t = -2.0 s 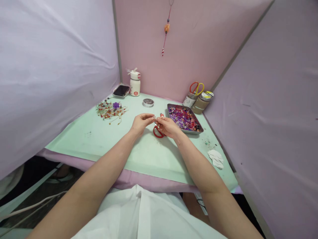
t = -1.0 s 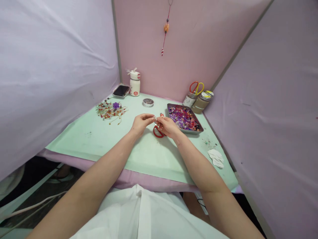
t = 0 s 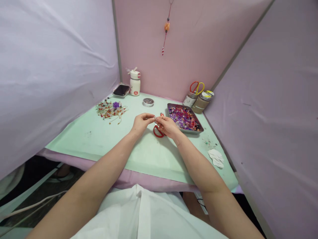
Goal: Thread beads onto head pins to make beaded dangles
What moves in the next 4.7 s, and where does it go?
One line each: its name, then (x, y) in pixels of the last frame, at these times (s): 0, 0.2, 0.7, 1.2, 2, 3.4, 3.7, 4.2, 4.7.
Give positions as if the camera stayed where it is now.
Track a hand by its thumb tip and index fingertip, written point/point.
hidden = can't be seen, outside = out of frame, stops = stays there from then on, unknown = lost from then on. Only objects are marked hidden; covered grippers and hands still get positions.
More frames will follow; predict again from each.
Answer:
left hand: (157, 118)/(154, 116) (157, 118)/(154, 116) (157, 119)/(155, 117) (158, 119)/(156, 117) (156, 118)/(154, 116) (154, 117)/(153, 118) (152, 118)/(152, 119) (153, 118)/(152, 119) (150, 115)/(148, 115)

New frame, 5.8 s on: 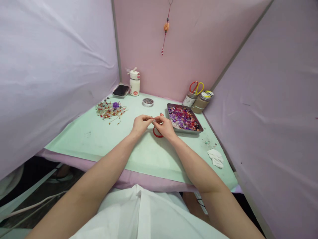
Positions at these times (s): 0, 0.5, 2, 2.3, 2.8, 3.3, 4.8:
right hand: (154, 122)/(153, 120) (152, 123)/(152, 120) (159, 117)/(158, 118) (159, 117)/(158, 118) (157, 119)/(156, 121) stops

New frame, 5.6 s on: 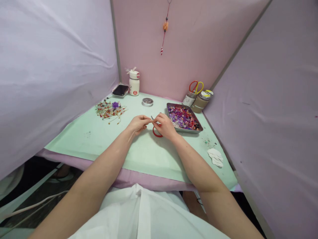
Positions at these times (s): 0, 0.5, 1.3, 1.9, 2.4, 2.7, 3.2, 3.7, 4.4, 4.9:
right hand: (153, 122)/(153, 124) (157, 117)/(156, 117) (155, 121)/(155, 120) (155, 121)/(157, 121) (155, 118)/(157, 121) (160, 116)/(162, 117) (161, 117)/(163, 120) (160, 119)/(162, 121) (157, 118)/(157, 122) (158, 119)/(157, 122)

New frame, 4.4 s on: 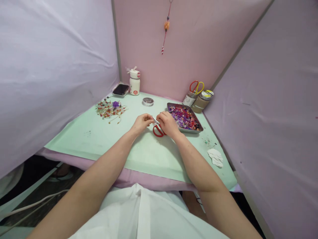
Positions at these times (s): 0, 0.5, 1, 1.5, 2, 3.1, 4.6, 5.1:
small beaded dangle piece: (154, 121) (154, 122) (152, 123) (146, 120) (150, 117) (154, 119) (153, 124) (153, 123)
left hand: (155, 121)/(153, 120) (154, 120)/(153, 120) (155, 121)/(152, 120) (146, 113)/(143, 113) (151, 117)/(150, 115) (154, 118)/(154, 118) (155, 126)/(155, 126) (156, 122)/(155, 123)
right hand: (157, 118)/(157, 122) (158, 119)/(157, 122) (158, 121)/(158, 123) (159, 115)/(161, 117) (160, 115)/(162, 117) (158, 118)/(158, 119) (155, 121)/(153, 123) (155, 120)/(154, 121)

